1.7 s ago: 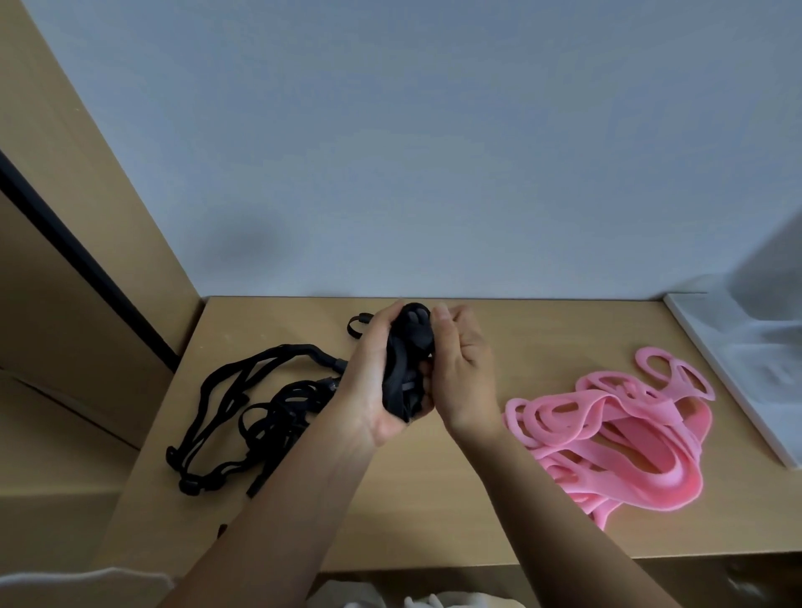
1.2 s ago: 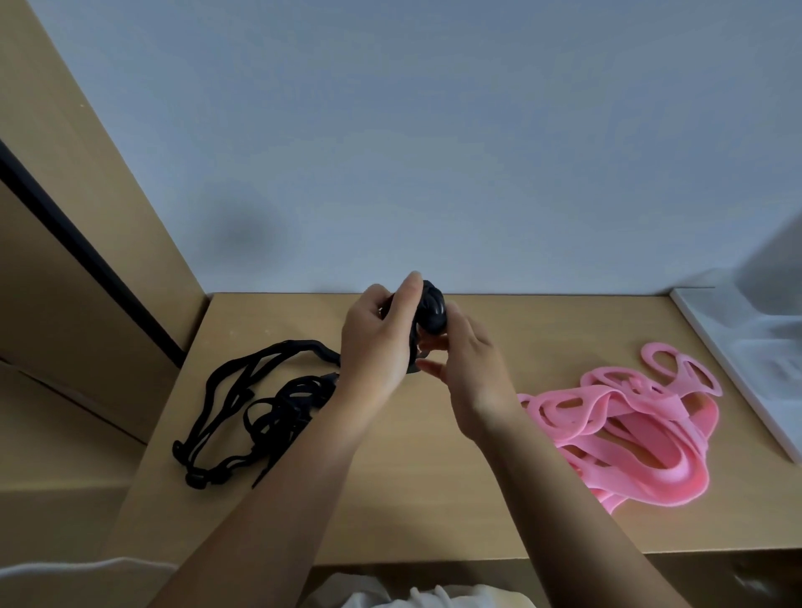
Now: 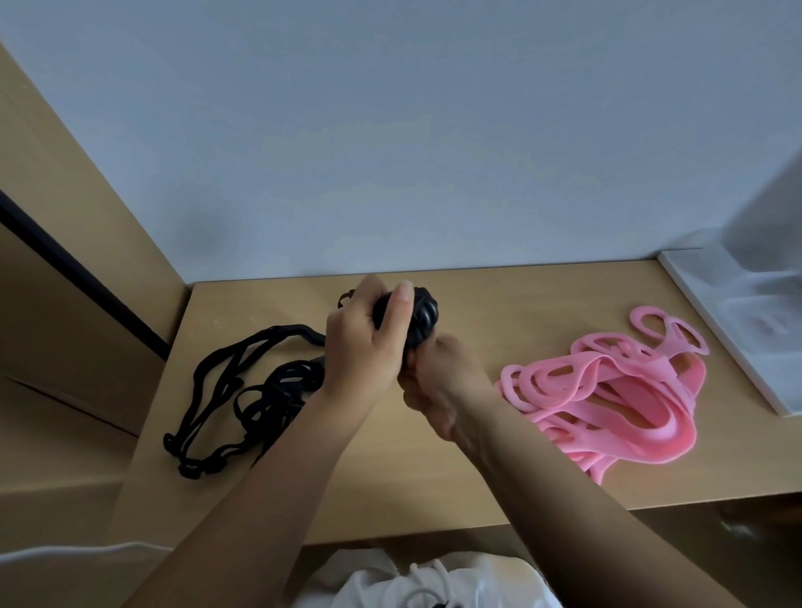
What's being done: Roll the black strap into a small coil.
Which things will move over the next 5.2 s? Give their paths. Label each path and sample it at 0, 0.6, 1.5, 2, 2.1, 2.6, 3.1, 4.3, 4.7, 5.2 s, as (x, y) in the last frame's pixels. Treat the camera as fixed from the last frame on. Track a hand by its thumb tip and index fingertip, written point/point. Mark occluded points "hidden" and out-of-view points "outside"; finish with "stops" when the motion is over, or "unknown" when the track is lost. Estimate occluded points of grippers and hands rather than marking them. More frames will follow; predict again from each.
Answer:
black strap with hooks: (414, 318) (380, 338) (471, 288) (464, 286) (462, 300) stops
black strap with hooks and buckles: (346, 298) (346, 298) (346, 298) (388, 313) (388, 317) (371, 258) (376, 157) (349, 213) (354, 211) (402, 167)
left hand: (402, 284)/(391, 314) (387, 300)/(411, 320) (435, 308)/(432, 313) (377, 350)/(353, 301) (363, 333)/(354, 305) (350, 250)/(371, 230) (372, 232)/(370, 217) (353, 179)/(371, 203) (370, 168)/(375, 185) (401, 114)/(377, 136)
right hand: (411, 343)/(418, 350) (435, 309)/(425, 319) (450, 295)/(451, 290) (448, 292)/(450, 277) (437, 302)/(432, 282) (350, 294)/(351, 254) (369, 139)/(392, 125) (356, 265)/(372, 270) (360, 308)/(366, 321) (364, 186)/(361, 157)

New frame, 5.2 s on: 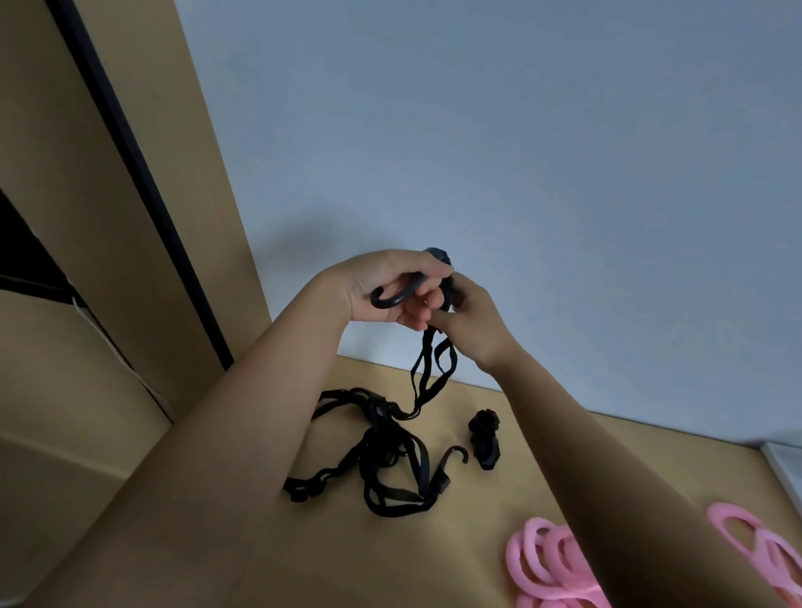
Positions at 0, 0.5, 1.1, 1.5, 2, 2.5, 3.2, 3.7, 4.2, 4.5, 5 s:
black strap with hooks and buckles: (436, 313) (457, 322) (469, 291) (462, 307) (448, 289) (469, 297) (493, 367) (489, 354) (502, 283) (498, 288) (492, 292)
tangled black strap with hooks: (391, 461) (391, 461) (391, 461) (391, 461) (391, 461) (391, 461) (408, 470) (408, 458) stops
left hand: (446, 275)/(420, 290) (411, 276)/(382, 283) (403, 318)/(388, 336) (382, 325)/(376, 326) (440, 287)/(425, 294) (463, 296)/(461, 295) (434, 409)/(407, 426) (444, 397)/(431, 377) (434, 306)/(424, 310) (438, 322)/(411, 328) (468, 290)/(452, 289)
right hand: (417, 312)/(420, 290) (444, 244)/(441, 268) (571, 236)/(547, 225) (568, 268)/(576, 270) (484, 317)/(452, 360) (456, 312)/(448, 299) (485, 344)/(471, 339) (478, 317)/(469, 302) (524, 283)/(521, 265) (522, 286)/(520, 276) (499, 309)/(487, 287)

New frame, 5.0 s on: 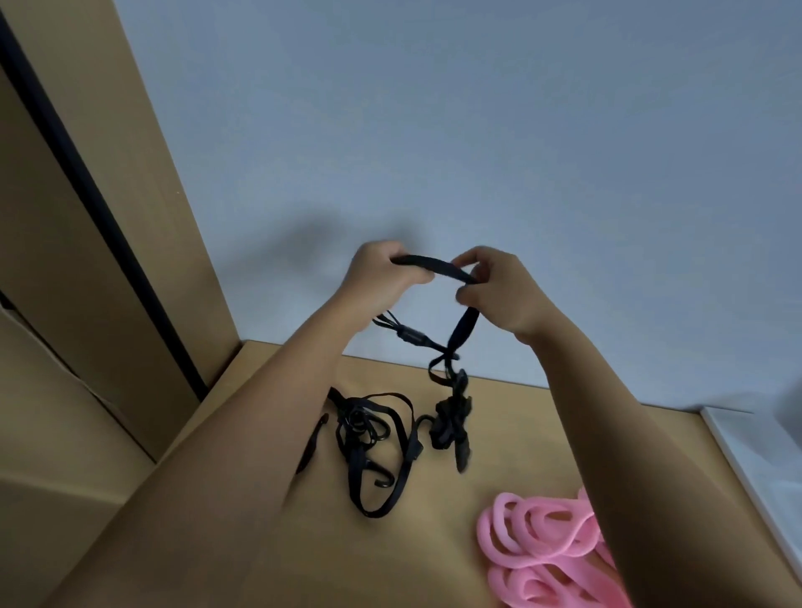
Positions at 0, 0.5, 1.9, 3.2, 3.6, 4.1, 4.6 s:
black strap with hooks and buckles: (454, 276) (455, 270) (460, 264) (430, 267) (428, 264) (445, 263) (419, 273)
left hand: (430, 275)/(414, 275) (414, 251)/(399, 258) (455, 227)/(480, 214) (415, 194)/(427, 178) (420, 182)/(428, 168) (444, 179)/(451, 166) (367, 196)/(370, 186)
right hand: (461, 293)/(449, 272) (441, 290)/(434, 286) (416, 304)/(421, 291) (409, 320)/(402, 350) (386, 326)/(400, 345) (392, 328)/(406, 309) (429, 339)/(429, 341)

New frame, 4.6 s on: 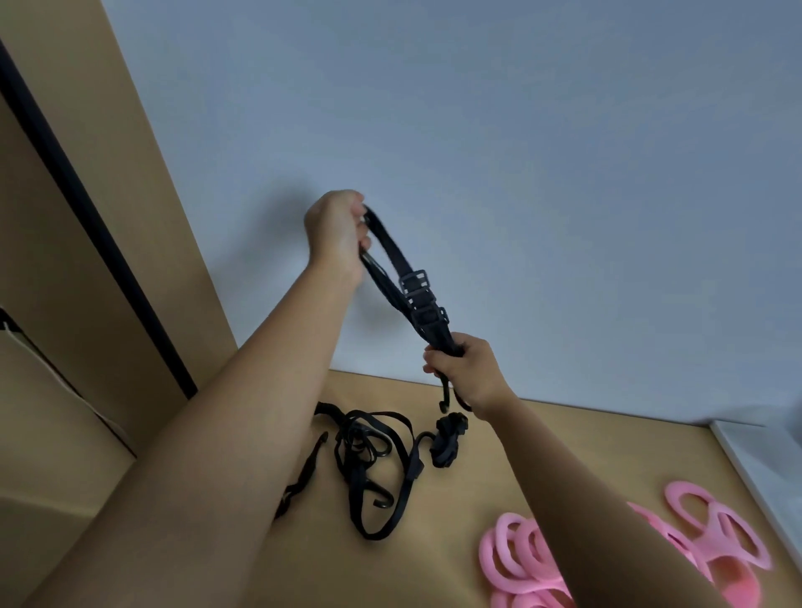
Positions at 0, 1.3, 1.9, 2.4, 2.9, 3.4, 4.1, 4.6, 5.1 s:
black strap with hooks and buckles: (414, 291) (417, 346) (403, 360) (406, 393) (402, 389) (424, 404) (475, 436) (455, 413) (439, 422)
left hand: (360, 216)/(361, 207) (419, 353)/(424, 356) (431, 349)/(424, 339) (445, 349)/(426, 339) (422, 335)/(419, 336) (435, 333)/(431, 331) (442, 404)/(439, 377) (420, 385)/(405, 381) (408, 396)/(403, 394)
right hand: (426, 356)/(425, 358) (435, 364)/(440, 368) (424, 353)/(421, 358) (417, 372)/(400, 377) (396, 368)/(387, 374) (395, 388)/(395, 389) (431, 420)/(435, 423) (423, 381)/(424, 392) (428, 377)/(434, 394)

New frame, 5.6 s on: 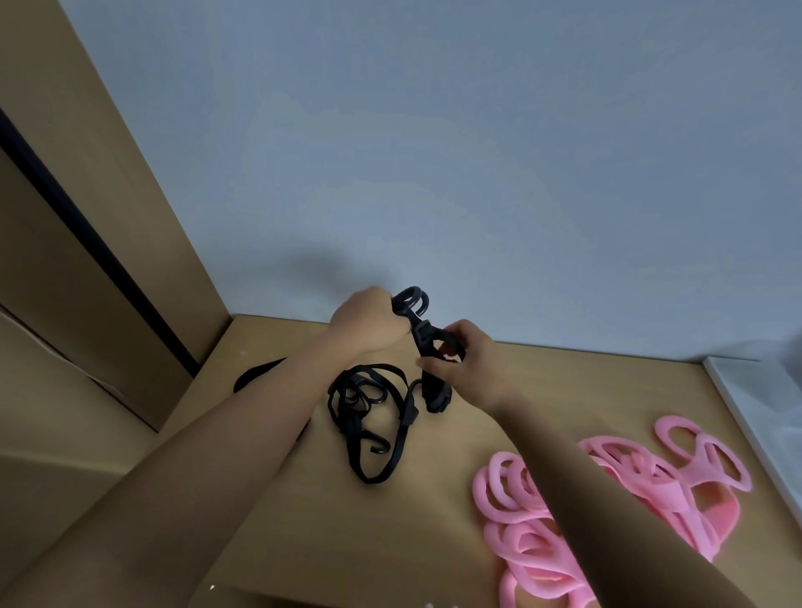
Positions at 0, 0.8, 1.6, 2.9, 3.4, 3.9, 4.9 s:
black strap with hooks and buckles: (426, 336) (411, 316) (425, 316) (408, 293) (421, 295) (445, 318) (431, 330)
left hand: (395, 323)/(386, 325) (394, 320)/(393, 320) (391, 301)/(384, 311) unknown
right hand: (419, 357)/(437, 343) (420, 367)/(451, 362) (423, 351)/(440, 354) (399, 301)/(401, 294) (429, 308)/(441, 323) (462, 311)/(460, 328) (433, 304)/(436, 323)

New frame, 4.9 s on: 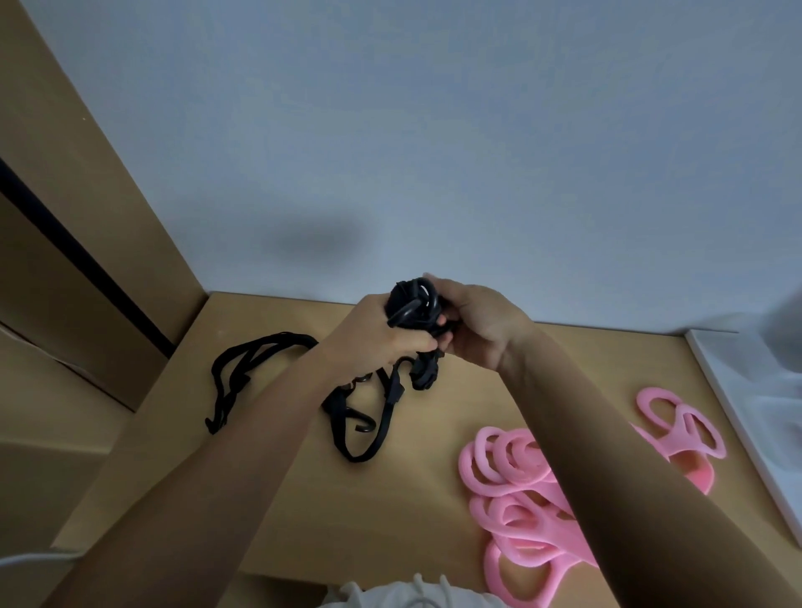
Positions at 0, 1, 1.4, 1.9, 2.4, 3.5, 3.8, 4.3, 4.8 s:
black strap with hooks and buckles: (416, 307) (415, 318) (414, 316) (429, 342) (418, 319) (441, 377) (432, 384) (419, 382) (407, 415)
left hand: (429, 345)/(431, 334) (439, 342)/(434, 335) (443, 342)/(425, 322) (410, 364)/(410, 345) (422, 344)/(423, 320) (417, 417)/(413, 396) (404, 395)/(403, 401) (401, 389)/(392, 395) (422, 424)/(419, 415)
right hand: (418, 279)/(422, 300) (430, 320)/(417, 332) (424, 327)/(423, 337) (435, 333)/(450, 328) (432, 300)/(440, 314) (417, 337)/(445, 335) (400, 344)/(428, 346) (420, 396)/(423, 384) (449, 358)/(435, 367)

